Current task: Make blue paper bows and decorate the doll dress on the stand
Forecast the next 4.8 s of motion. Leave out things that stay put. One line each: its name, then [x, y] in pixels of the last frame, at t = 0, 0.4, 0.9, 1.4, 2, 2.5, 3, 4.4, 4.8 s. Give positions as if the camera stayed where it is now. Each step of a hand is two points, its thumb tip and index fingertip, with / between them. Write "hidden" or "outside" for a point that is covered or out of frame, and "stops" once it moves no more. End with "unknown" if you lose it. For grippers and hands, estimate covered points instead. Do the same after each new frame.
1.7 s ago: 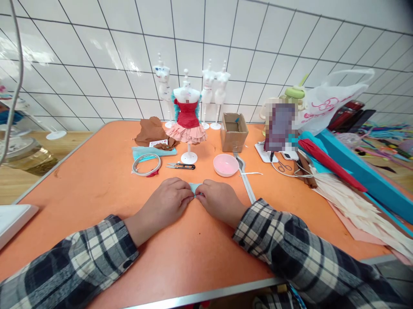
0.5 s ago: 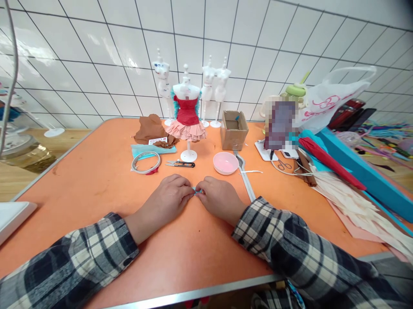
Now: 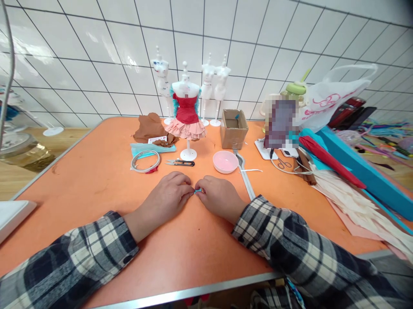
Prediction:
small folded blue paper bow: [197, 191] [197, 191] [195, 192] [194, 186] [196, 186] [196, 182] [195, 184] [197, 182] [198, 182]
right hand: [198, 192]/[198, 191] [198, 191]/[198, 191] [200, 192]/[199, 193] [235, 177]/[233, 179] [242, 172]/[242, 174] [230, 171]/[228, 174] [242, 172]/[241, 173] [197, 186]/[208, 181] [196, 187]/[206, 183]

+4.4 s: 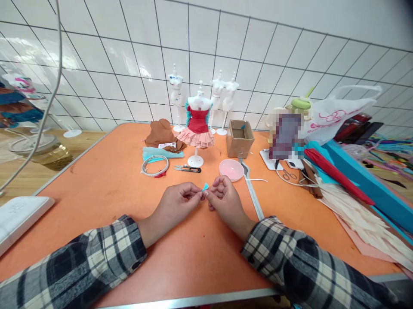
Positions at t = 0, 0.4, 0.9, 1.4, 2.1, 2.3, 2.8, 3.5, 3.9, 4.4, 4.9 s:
small folded blue paper bow: [205, 188] [206, 188] [204, 186] [210, 204] [209, 214] [207, 202] [205, 203] [198, 216] [197, 215] [206, 209] [203, 205]
left hand: [202, 193]/[203, 198] [202, 195]/[205, 198] [198, 187]/[200, 190] [198, 202]/[205, 204] [202, 211]/[203, 214] [199, 202]/[201, 205] [204, 203]/[204, 206] [203, 213]/[204, 217] [202, 213]/[204, 216] [206, 209]/[203, 213] [207, 200]/[209, 197]
right hand: [204, 192]/[215, 188] [204, 193]/[214, 190] [208, 192]/[204, 193] [208, 205]/[208, 203] [211, 210]/[208, 214] [211, 203]/[208, 198] [208, 201]/[205, 202] [209, 213]/[203, 214] [210, 209]/[202, 213] [210, 213]/[201, 196] [211, 202]/[208, 202]

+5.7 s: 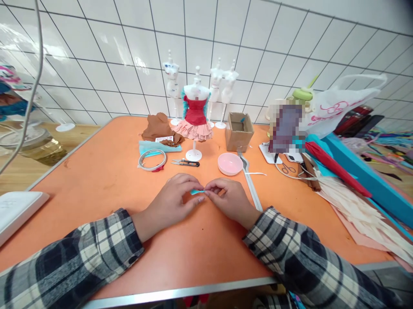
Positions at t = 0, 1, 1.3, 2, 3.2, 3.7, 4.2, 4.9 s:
small folded blue paper bow: [197, 192] [187, 173] [185, 171] [189, 174] [194, 180] [192, 178] [192, 186] [191, 178]
black thread snips: [187, 163] [194, 176] [208, 177] [197, 180] [198, 183] [206, 174] [207, 180] [206, 179]
left hand: [201, 197]/[204, 190] [189, 176]/[188, 177] [188, 174]/[187, 176] [191, 177]/[190, 179] [195, 184]/[195, 185] [197, 182]/[196, 181] [199, 189]/[202, 184] [196, 182]/[197, 185]
right hand: [207, 193]/[205, 193] [199, 180]/[200, 177] [207, 179]/[206, 174] [195, 187]/[195, 185] [195, 186]/[196, 188] [200, 180]/[203, 177] [200, 183]/[202, 186] [196, 180]/[198, 184]

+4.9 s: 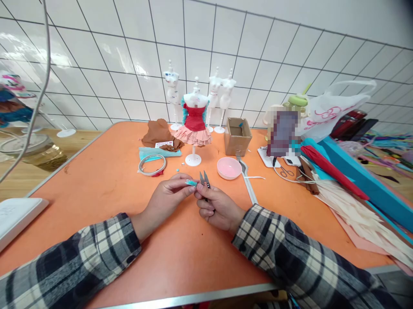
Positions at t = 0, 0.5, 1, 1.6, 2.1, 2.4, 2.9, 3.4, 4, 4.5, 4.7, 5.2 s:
black thread snips: [206, 184] [211, 182] [213, 179] [196, 189] [197, 190] hidden hidden hidden [198, 191] [197, 190] hidden hidden
right hand: [196, 185]/[198, 189] [194, 194]/[199, 182] [204, 181]/[203, 183] [196, 193]/[200, 201] [196, 192]/[201, 201] [196, 191]/[202, 201] [196, 191]/[203, 201] [197, 190]/[200, 201] [199, 188]/[196, 201] [197, 190]/[196, 200] [197, 190]/[197, 201] [197, 190]/[201, 202]

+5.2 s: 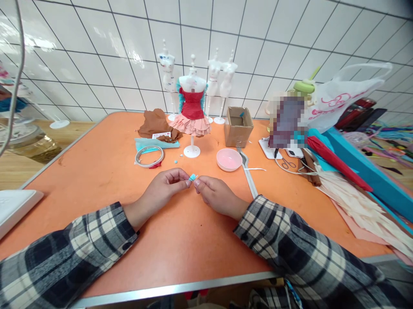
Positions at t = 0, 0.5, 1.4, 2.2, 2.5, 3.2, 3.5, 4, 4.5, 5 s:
small folded blue paper bow: [192, 178] [193, 177] [194, 178] [196, 178] [195, 194] stops
small blue paper scrap: hidden hidden [213, 163] [213, 163] hidden hidden hidden [194, 181] [192, 182] [193, 177]
left hand: [193, 182]/[189, 184] [193, 182]/[189, 184] [196, 183]/[195, 178] [195, 183]/[195, 185] [189, 187]/[195, 187] [175, 167]/[176, 169] [177, 168]/[180, 168] [194, 183]/[194, 184] [194, 185]/[193, 190] [190, 177]/[188, 182]
right hand: [195, 182]/[199, 193] [194, 183]/[201, 194] [197, 182]/[197, 179] [202, 177]/[200, 177] [210, 177]/[201, 172] [219, 176]/[209, 164] [213, 179]/[206, 176] [199, 182]/[196, 172] [200, 185]/[190, 178] [206, 181]/[199, 174]

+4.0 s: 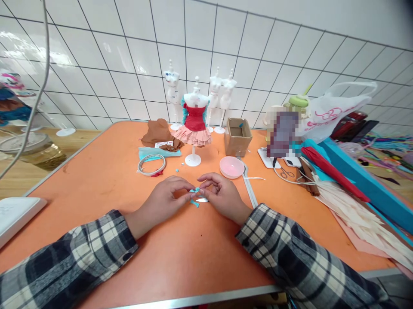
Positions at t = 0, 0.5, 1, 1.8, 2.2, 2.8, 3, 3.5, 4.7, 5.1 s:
small blue paper scrap: [196, 190] [194, 191] [195, 186] [198, 196] [196, 196] [195, 200] [195, 196] stops
left hand: [196, 192]/[196, 192] [196, 194]/[195, 199] [193, 186]/[190, 191] [194, 193]/[193, 201] [194, 195]/[190, 203] [195, 194]/[197, 193] [198, 198]/[198, 204] [196, 191]/[197, 204] [196, 196]/[194, 204] [197, 195]/[194, 206]
right hand: [201, 191]/[198, 181] [201, 194]/[192, 187] [207, 190]/[201, 183] [204, 196]/[197, 188] [197, 198]/[195, 194] [201, 198]/[198, 198] stops

